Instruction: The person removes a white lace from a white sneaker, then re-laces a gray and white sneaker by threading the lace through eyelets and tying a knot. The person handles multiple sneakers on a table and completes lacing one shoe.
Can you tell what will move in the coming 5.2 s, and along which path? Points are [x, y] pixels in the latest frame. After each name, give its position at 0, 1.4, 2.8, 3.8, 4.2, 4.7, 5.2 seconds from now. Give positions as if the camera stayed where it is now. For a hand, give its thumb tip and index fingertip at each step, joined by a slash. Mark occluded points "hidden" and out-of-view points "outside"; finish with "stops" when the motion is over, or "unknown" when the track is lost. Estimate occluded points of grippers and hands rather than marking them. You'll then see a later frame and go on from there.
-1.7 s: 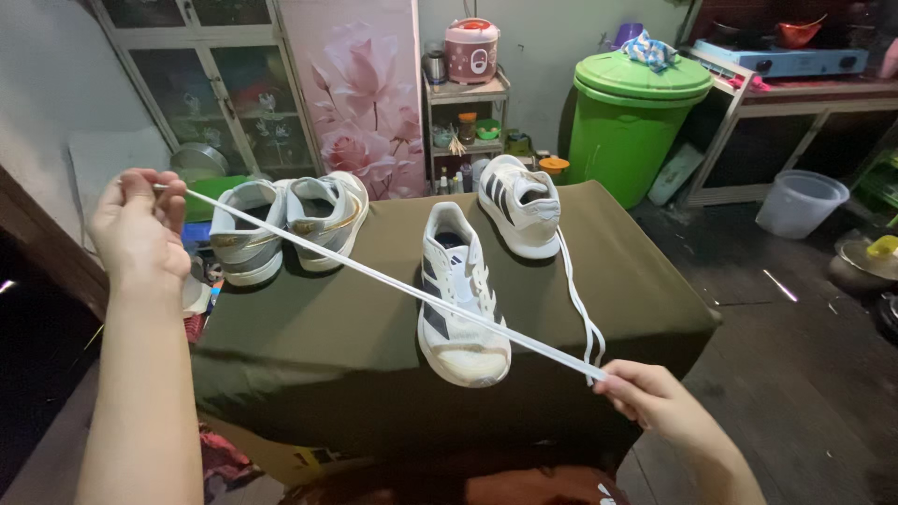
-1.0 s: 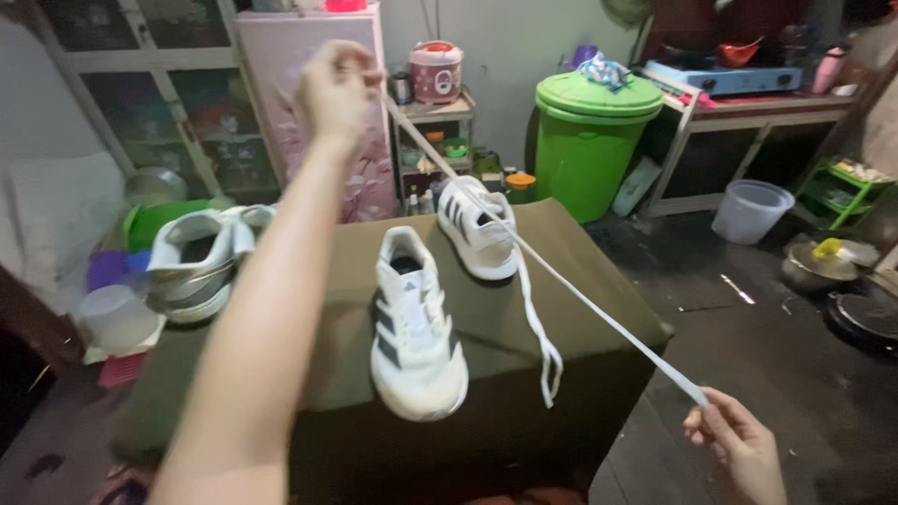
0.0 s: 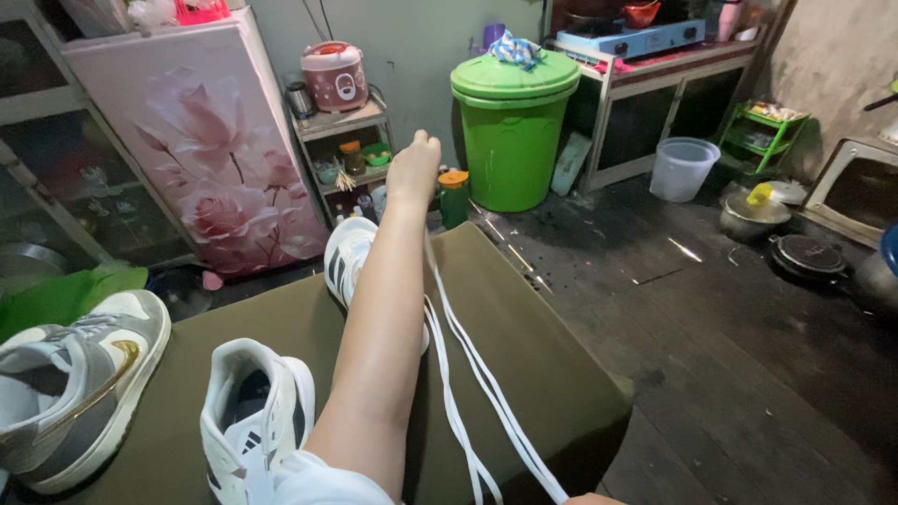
white shoelace: [480, 368] [539, 348] outside stops
white sneaker with black stripes: [257, 428] [257, 428] [285, 499] [439, 330] [473, 222] [431, 248] [437, 267]
left hand: [429, 156]/[430, 152] [463, 127]/[468, 108] [196, 494]/[200, 462] [232, 303]/[263, 239] [374, 263]/[335, 239] [353, 291]/[347, 262] [355, 294]/[349, 266]
right hand: [579, 498]/[564, 489] [623, 476]/[621, 454] [285, 446]/[260, 436] [554, 290]/[547, 257] [554, 256]/[544, 249] [479, 259]/[469, 227] [466, 260]/[470, 242]

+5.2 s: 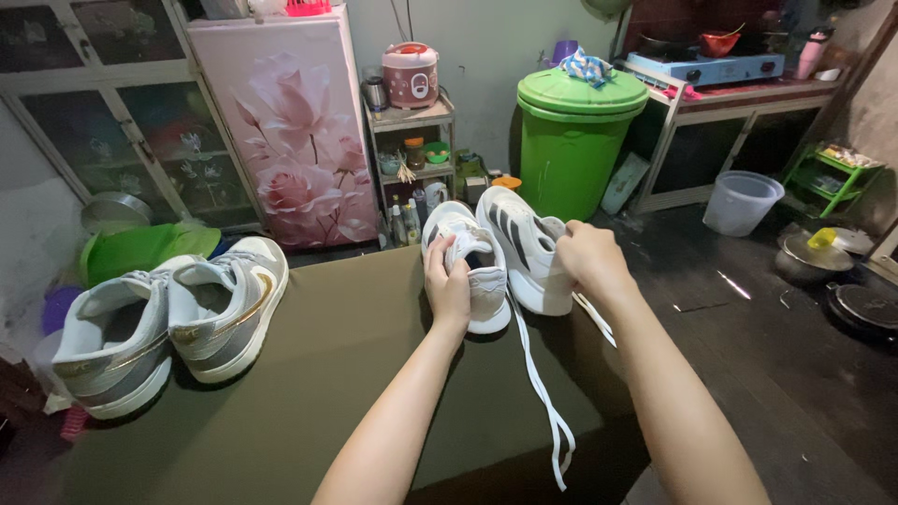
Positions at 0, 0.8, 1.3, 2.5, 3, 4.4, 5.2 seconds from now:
white sneaker with black stripes: [528, 250] [530, 247] [520, 243] [566, 244] stops
gray and white sneaker with gold swoosh: [229, 310] [229, 310] [229, 310] [220, 313] [236, 312] [379, 445] [379, 429]
left hand: [457, 262]/[453, 238] [469, 261]/[458, 237] [459, 243]/[446, 213] [170, 290]/[155, 268] [178, 283]/[181, 273] [326, 443]/[316, 391] [322, 440]/[316, 377]
right hand: [568, 241]/[567, 228] [540, 283]/[565, 249] [507, 285]/[527, 231] [227, 290]/[246, 238] [254, 292]/[257, 252] [408, 423]/[385, 371] [421, 416]/[395, 366]

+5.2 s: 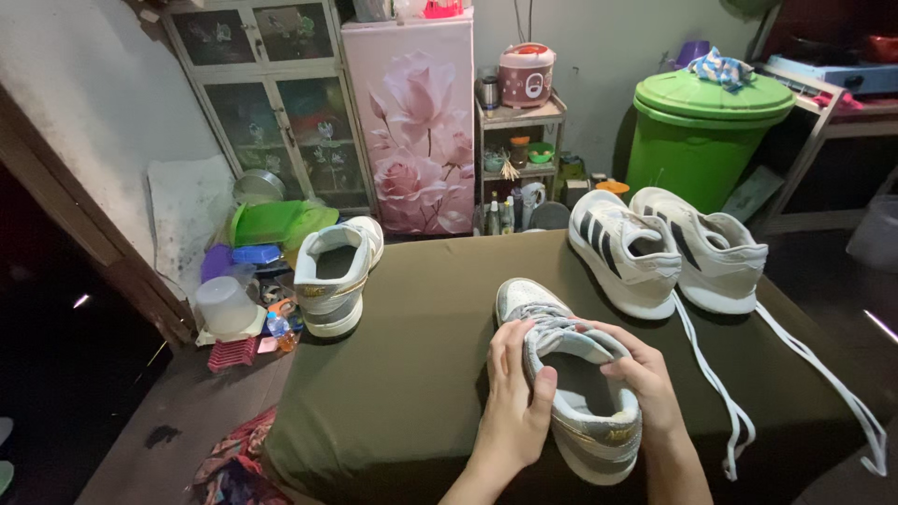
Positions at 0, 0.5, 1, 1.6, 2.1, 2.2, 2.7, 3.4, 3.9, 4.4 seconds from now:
gray and white sneaker with gold swoosh: [568, 376] [572, 382] [577, 381] [567, 375] [566, 389] [572, 400] [568, 411] [566, 414] [561, 411] [563, 419]
gray shoelace: [544, 316] [544, 316] [544, 316] [544, 316] [544, 316] [544, 316] [544, 316] [544, 316] [544, 316] [571, 400]
left hand: [549, 367]/[526, 320] [553, 374]/[531, 325] [531, 383]/[525, 337] [501, 452]/[472, 369] [594, 499]/[503, 455] outside/[524, 471] outside/[542, 473] [562, 350]/[550, 348] [524, 332]/[538, 341] [518, 332]/[531, 321]
right hand: [611, 369]/[579, 326] [614, 376]/[595, 328] [579, 446]/[637, 413] [683, 384]/[657, 309] [629, 320]/[599, 276] [621, 313]/[580, 278] [613, 334]/[573, 314] [578, 459]/[611, 351] [582, 412]/[602, 340] [558, 361]/[554, 354]

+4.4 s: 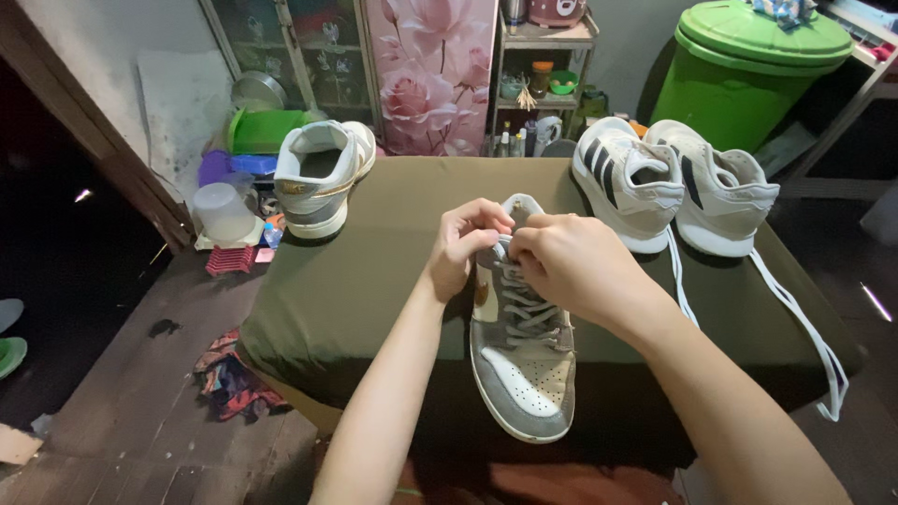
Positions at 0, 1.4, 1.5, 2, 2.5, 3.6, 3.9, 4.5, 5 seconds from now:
left hand: [490, 237]/[505, 228] [492, 244]/[505, 234] [492, 244]/[505, 234] [493, 245]/[505, 235] [494, 244]/[506, 234] [497, 249]/[510, 242] [503, 258]/[517, 247] [513, 281]/[526, 245] [518, 262]/[525, 250]
right hand: [523, 265]/[520, 258] [524, 280]/[523, 269] [524, 282]/[521, 265] [526, 280]/[530, 269] [529, 273]/[523, 253] [526, 255]/[531, 236] [544, 266]/[543, 252] [528, 267]/[531, 258] [541, 274]/[571, 246]

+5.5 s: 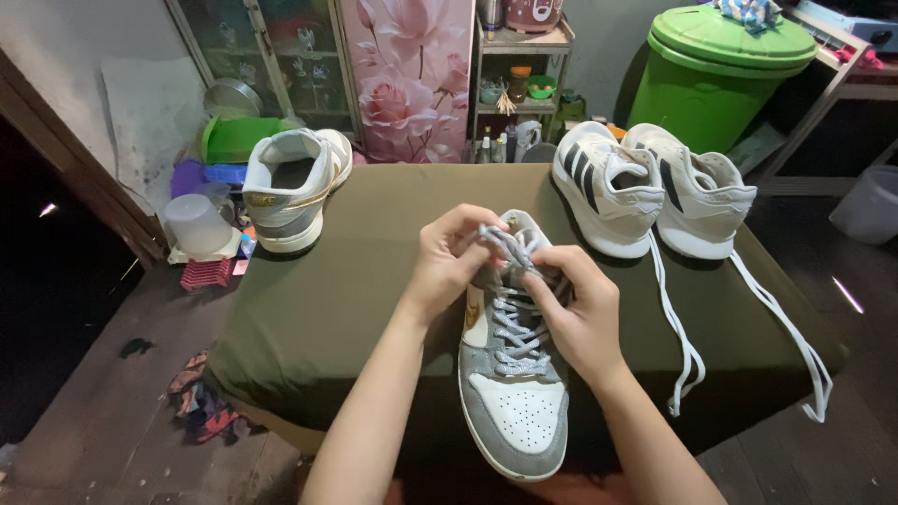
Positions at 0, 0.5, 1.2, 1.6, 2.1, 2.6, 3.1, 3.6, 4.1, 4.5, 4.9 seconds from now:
gray shoelace: [518, 297] [521, 318] [520, 317] [515, 312] [523, 309] [520, 312] [516, 313] [522, 308] [524, 309] stops
left hand: [498, 245]/[502, 229] [494, 287]/[510, 264] [519, 287]/[520, 270] [513, 261]/[508, 253] [515, 259]/[508, 258] [501, 258]/[496, 249] [501, 257]/[494, 251] [511, 295]/[469, 250] [510, 266]/[509, 240] [515, 283]/[512, 263] [503, 273]/[506, 253]
right hand: [525, 280]/[535, 259] [527, 300]/[534, 295] [542, 295]/[547, 277] [518, 298]/[534, 246] [579, 283]/[576, 269] [568, 311]/[554, 305] [538, 271]/[538, 259] [558, 250]/[550, 232] [563, 266]/[559, 249] [555, 268]/[549, 251] [612, 258]/[607, 247]

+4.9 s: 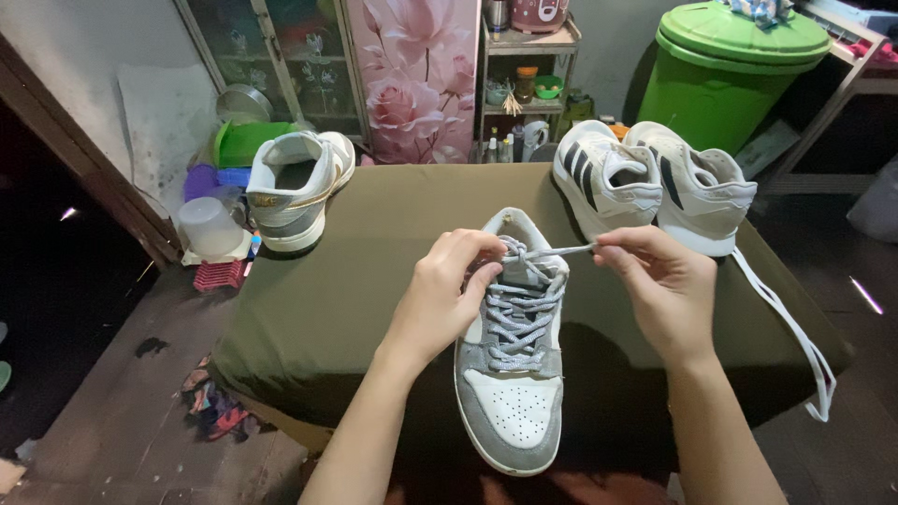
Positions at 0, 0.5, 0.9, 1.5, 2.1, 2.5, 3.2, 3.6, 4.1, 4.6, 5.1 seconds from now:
left hand: [496, 265]/[499, 246] [493, 264]/[512, 238] [495, 259]/[511, 241] [497, 259]/[509, 248] [480, 213]/[488, 198] [407, 102]/[407, 91] [518, 154]/[521, 142] [496, 197]/[486, 220] [485, 186]/[499, 200] [442, 203]/[445, 228] [505, 262]/[497, 251]
right hand: [605, 251]/[601, 241] [644, 249]/[644, 237] [547, 281]/[550, 253] [560, 230]/[563, 216] [531, 283]/[536, 264] [533, 277]/[539, 264] [521, 252]/[518, 245] [558, 217]/[540, 228] [625, 179]/[609, 188] [602, 235]/[607, 246] [527, 280]/[538, 257]

